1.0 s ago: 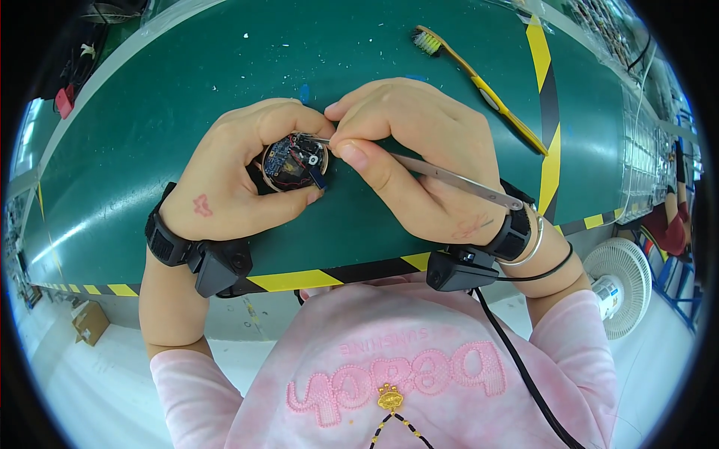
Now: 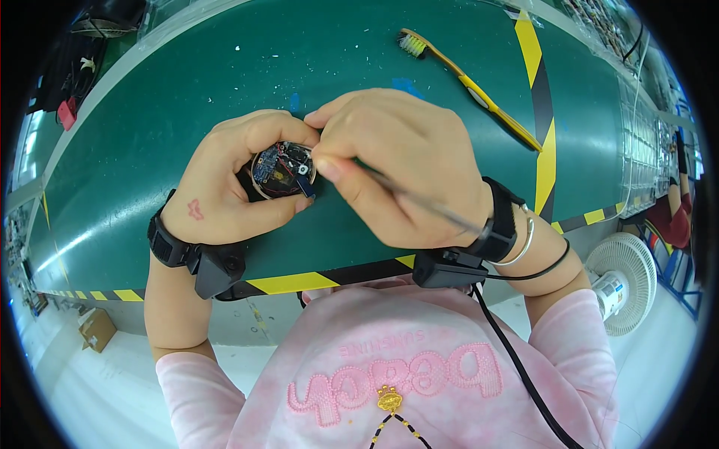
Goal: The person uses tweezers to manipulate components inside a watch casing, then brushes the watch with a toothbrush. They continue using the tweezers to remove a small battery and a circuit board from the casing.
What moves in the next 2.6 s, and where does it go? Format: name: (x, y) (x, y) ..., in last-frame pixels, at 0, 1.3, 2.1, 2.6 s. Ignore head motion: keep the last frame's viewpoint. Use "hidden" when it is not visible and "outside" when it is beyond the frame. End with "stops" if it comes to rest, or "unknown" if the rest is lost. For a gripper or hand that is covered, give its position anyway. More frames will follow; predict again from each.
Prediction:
metal tweezers: (395, 189) (403, 158) (399, 222) (401, 170)

